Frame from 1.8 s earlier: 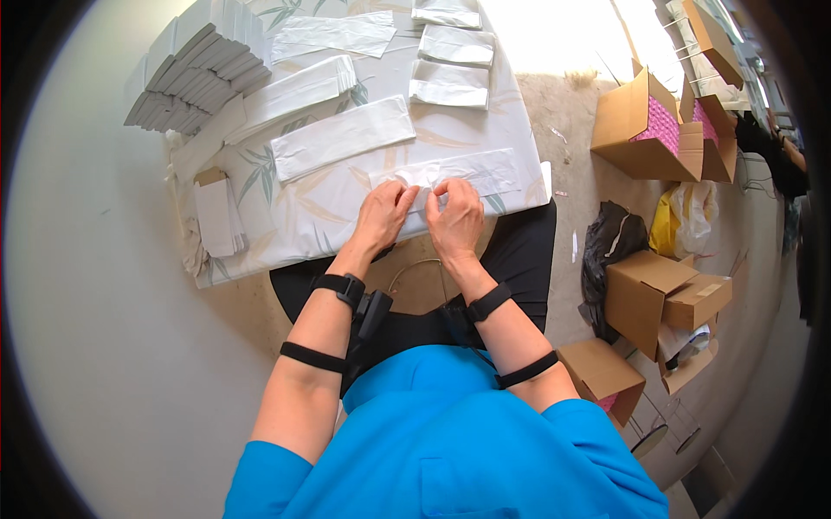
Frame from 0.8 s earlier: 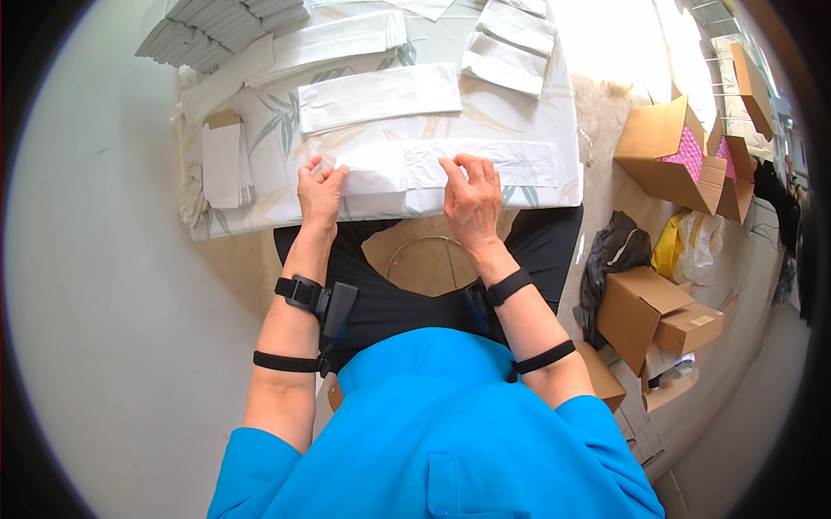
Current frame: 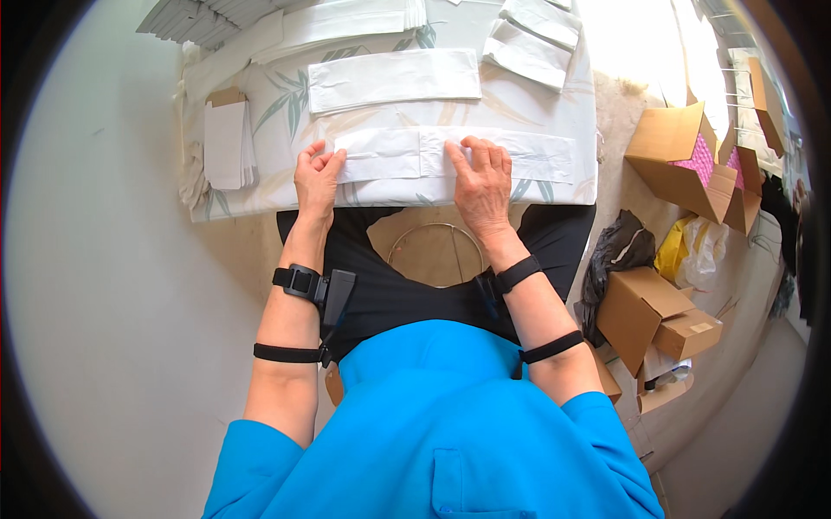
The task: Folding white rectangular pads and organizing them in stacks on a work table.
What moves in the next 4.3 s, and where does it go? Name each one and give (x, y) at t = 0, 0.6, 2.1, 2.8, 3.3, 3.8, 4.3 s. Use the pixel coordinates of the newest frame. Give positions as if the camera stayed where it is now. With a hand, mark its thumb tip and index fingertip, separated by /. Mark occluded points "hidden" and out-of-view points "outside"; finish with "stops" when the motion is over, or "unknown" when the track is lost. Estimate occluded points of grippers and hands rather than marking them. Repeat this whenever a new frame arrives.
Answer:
white rectangular fabric pad: (439, 153) (441, 152) (437, 152) (476, 152) (479, 151) (487, 156) (492, 153)
left hand: (345, 152)/(324, 144) (365, 138)/(343, 124) (384, 141)/(360, 120) (395, 157)/(394, 142) (408, 179)/(427, 150) (416, 176)/(430, 151) (434, 181)/(450, 134)
right hand: (463, 166)/(453, 144) (463, 170)/(449, 146) (448, 138)/(452, 130) (492, 147)/(499, 130) (502, 147)/(508, 130) (514, 153)/(518, 139) (518, 150)/(518, 109)

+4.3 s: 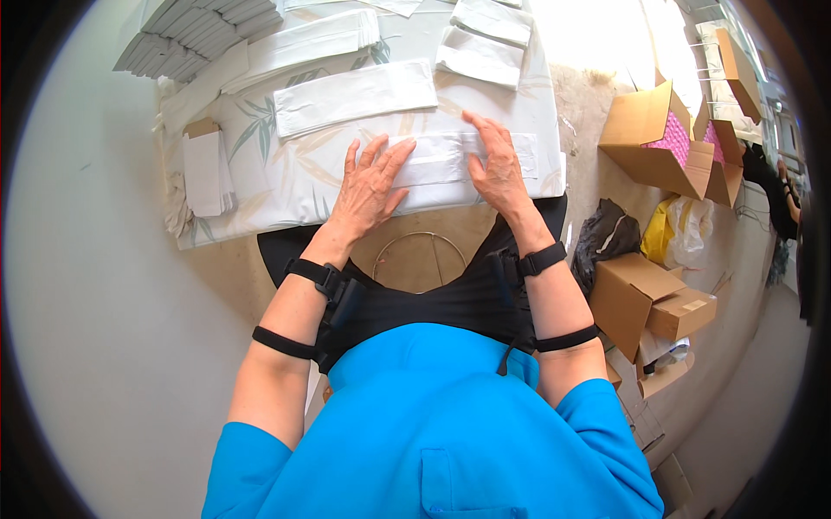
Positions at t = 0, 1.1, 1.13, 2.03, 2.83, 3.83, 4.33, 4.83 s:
white rectangular fabric pad: (454, 157) (487, 150) stops
white rectangular fabric pad: (356, 96) (356, 96) (356, 96) (356, 96) (346, 98) (373, 187) (386, 176) (386, 164)
left hand: (402, 190)/(411, 143) (357, 159)/(362, 155) (349, 160)/(353, 156) (376, 170)/(359, 133) (300, 116)/(292, 125) (314, 194)/(309, 182) (311, 176)/(315, 168) (315, 161)/(313, 176)
right hand: (480, 151)/(474, 112) (364, 100)/(374, 88) (366, 101)/(376, 89) (402, 139)/(403, 111) (359, 99)/(360, 96) (438, 170)/(435, 159) (455, 170)/(459, 164) (455, 156)/(465, 156)

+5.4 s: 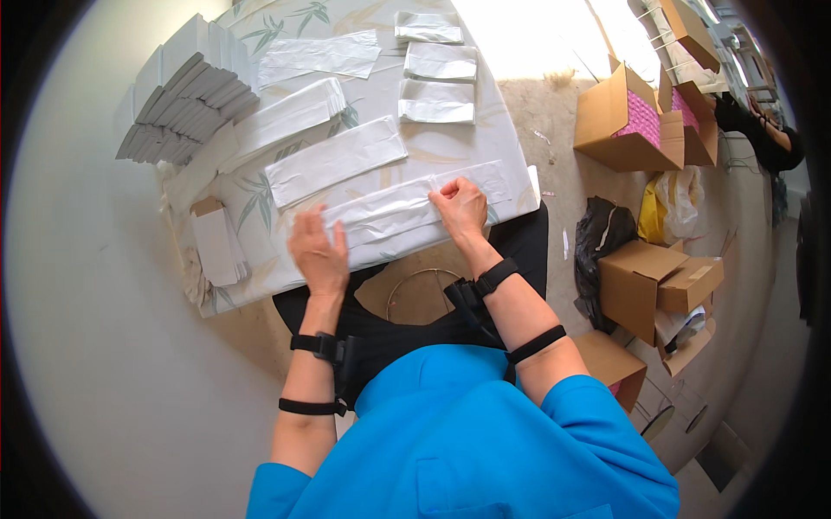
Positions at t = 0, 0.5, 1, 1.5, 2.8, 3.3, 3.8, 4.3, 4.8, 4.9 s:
white rectangular fabric pad: (378, 214) (364, 220) stops
left hand: (340, 218)/(325, 209) (412, 199)/(416, 203) (427, 205)/(421, 213) (424, 204)/(420, 210) (419, 209)/(417, 211) stops
right hand: (435, 194)/(446, 196) (431, 200)/(443, 202) (430, 210)/(435, 211) (426, 211)/(432, 212) (435, 207)/(441, 211) (437, 202)/(445, 202) (438, 204)/(436, 199) (437, 206)/(430, 195) (454, 191)/(452, 174) (448, 196)/(442, 181)

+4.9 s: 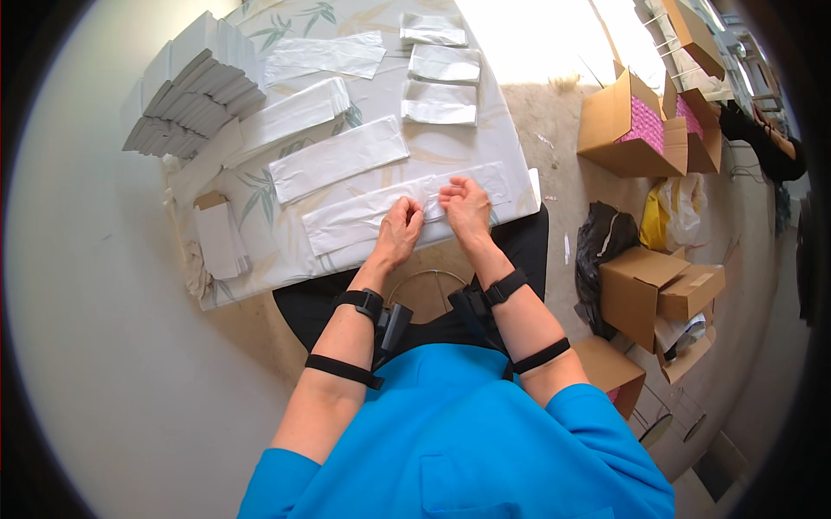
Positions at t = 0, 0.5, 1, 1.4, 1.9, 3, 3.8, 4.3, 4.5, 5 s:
white rectangular fabric pad: (483, 178) (483, 178) (483, 178) (465, 190) (470, 188) (407, 207) (405, 205) (413, 203) (414, 204) (379, 226)
white rectangular fabric pad: (364, 215) (346, 219) (331, 235) stops
left hand: (420, 213)/(418, 214) (380, 213)/(382, 213) (280, 262)/(274, 258) (434, 211)/(426, 192) (442, 213)/(432, 193) (397, 200)/(374, 191) (379, 202)/(366, 193) (399, 208)/(395, 200) (402, 207)/(399, 197) (269, 270)/(253, 260)
right hand: (453, 197)/(447, 182) (445, 203)/(443, 197) (456, 201)/(446, 196) (497, 182)/(507, 179) (503, 184)/(510, 184) (424, 210)/(429, 209) (442, 185)/(452, 190) (435, 181)/(439, 183) (436, 183)/(435, 183) (414, 264)/(411, 260)

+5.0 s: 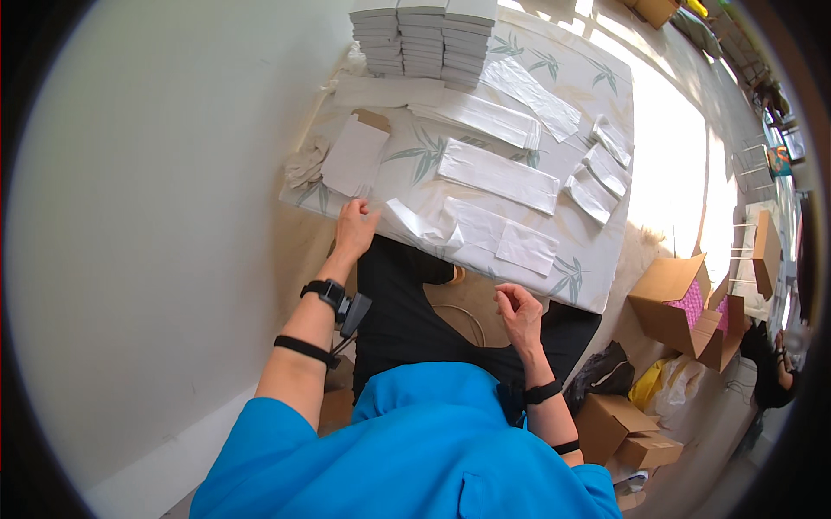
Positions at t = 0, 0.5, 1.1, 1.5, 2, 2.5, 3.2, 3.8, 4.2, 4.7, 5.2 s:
white rectangular fabric pad: (448, 234) (453, 218) (488, 235) (522, 244) (531, 253) (531, 252) (530, 253) (531, 252) (526, 250) (544, 259) (542, 258)
left hand: (370, 216)/(361, 198) (431, 218)/(422, 220) (472, 262)/(476, 260) (459, 249)/(483, 224) (468, 253)/(491, 234) (466, 259)/(489, 241) (461, 259)/(484, 239) (467, 259)/(497, 244) (466, 261)/(494, 247) (483, 259)/(486, 237) (480, 248)/(479, 242)
right hand: (501, 294)/(499, 290) (467, 294)/(481, 261) (528, 246)/(532, 248) (569, 259)/(568, 276) (586, 268)/(582, 277) (585, 266)/(585, 275) (582, 267)/(586, 279) (582, 267)/(586, 275) (580, 256)/(583, 252) (515, 246)/(512, 238) (513, 244)/(510, 237)

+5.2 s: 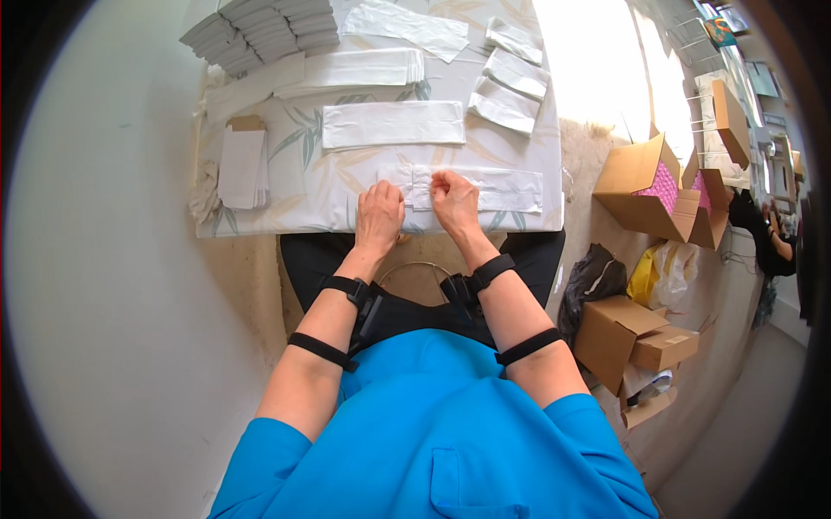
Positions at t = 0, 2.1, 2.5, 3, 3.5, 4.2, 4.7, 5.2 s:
white rectangular fabric pad: (480, 188) (470, 190) (465, 187) (472, 188) (471, 188) (472, 189) (460, 189) (488, 192)
left hand: (404, 203)/(400, 197) (400, 210)/(418, 191) (425, 193)/(432, 183) (408, 182)/(398, 180) (416, 199)/(403, 192) (426, 199)/(424, 188) (427, 196)/(425, 184) (337, 169)/(338, 169)
right hand: (440, 185)/(434, 179) (482, 190)/(492, 195) (480, 174)/(478, 176) (499, 181)/(500, 184) (479, 201)/(486, 205) (487, 182)/(491, 186) (476, 171)/(476, 165) (389, 132)/(393, 130)

